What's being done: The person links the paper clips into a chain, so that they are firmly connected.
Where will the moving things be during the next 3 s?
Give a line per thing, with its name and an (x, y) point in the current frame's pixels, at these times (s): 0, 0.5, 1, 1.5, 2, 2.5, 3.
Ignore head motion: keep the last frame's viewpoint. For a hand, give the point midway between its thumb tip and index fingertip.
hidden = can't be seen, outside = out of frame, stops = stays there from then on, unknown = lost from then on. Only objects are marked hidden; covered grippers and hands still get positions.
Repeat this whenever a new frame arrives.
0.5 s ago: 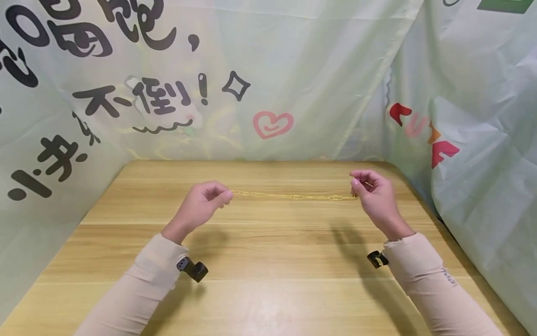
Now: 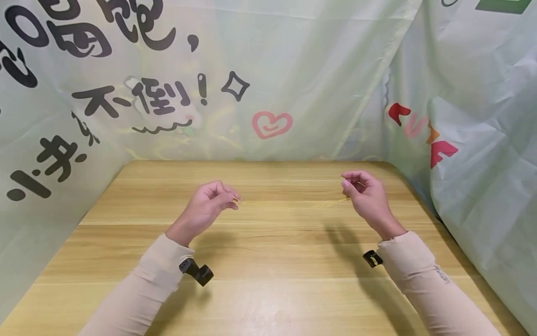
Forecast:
yellow paper clip chain: (291, 206) (284, 220) (271, 216) (269, 216) (271, 215) (275, 211) (273, 219)
left hand: (232, 201) (253, 199) (269, 205) (273, 208) (273, 209) (271, 218) (266, 219)
right hand: (348, 180) (319, 184) (282, 207) (279, 207) (283, 204) (288, 205) (292, 217)

